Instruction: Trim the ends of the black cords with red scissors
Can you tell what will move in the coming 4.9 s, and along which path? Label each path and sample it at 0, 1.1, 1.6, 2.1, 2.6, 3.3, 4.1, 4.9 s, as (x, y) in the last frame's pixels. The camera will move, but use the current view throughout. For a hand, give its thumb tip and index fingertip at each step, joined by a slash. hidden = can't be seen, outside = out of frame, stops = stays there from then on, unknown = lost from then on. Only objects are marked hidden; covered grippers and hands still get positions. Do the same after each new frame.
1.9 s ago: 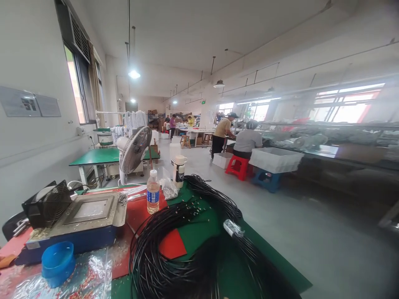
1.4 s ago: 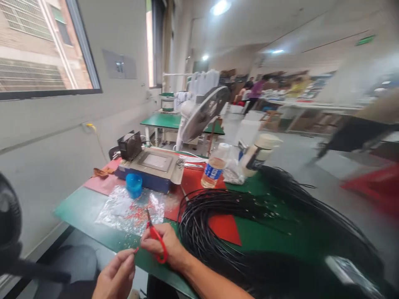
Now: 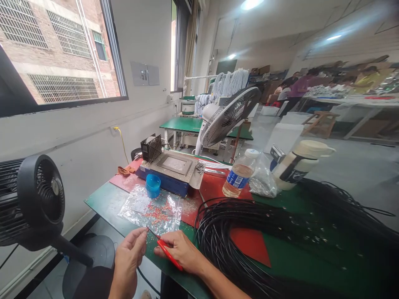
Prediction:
red-handled scissors: (165, 250) (162, 246) (159, 248) (159, 247) (158, 248) (171, 237) (170, 246) (170, 243)
single black cord: (141, 272) (139, 277) (137, 281) (136, 284) (134, 286) (147, 284) (151, 283) (153, 281)
left hand: (147, 231)/(148, 230) (145, 238)/(144, 232) (145, 241)/(144, 236) (143, 241)/(144, 237) (141, 243)/(143, 238) (155, 244)/(157, 241) (158, 244)/(162, 258) (156, 245)/(161, 246)
right hand: (155, 250)/(173, 252) (155, 250)/(163, 244) (158, 246)/(163, 241) (158, 247)/(163, 242) (157, 243)/(164, 247) (162, 231)/(164, 243) (161, 236)/(164, 256) (162, 233)/(162, 253)

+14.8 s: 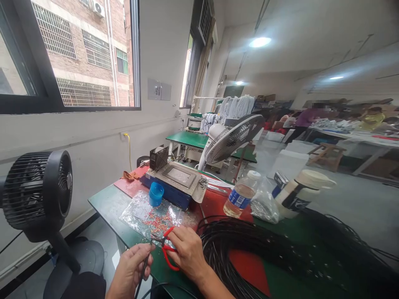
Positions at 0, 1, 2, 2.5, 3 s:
red-handled scissors: (166, 245) (175, 243) stops
single black cord: (143, 272) (142, 277) (150, 279) stops
left hand: (152, 242)/(155, 248) (152, 247)/(153, 249) (162, 255)/(160, 254) (162, 256)/(163, 260) (163, 255)/(164, 263)
right hand: (165, 242)/(169, 242) (165, 240)/(172, 251) (166, 239)/(164, 252) (169, 236)/(163, 246) (167, 239)/(165, 250)

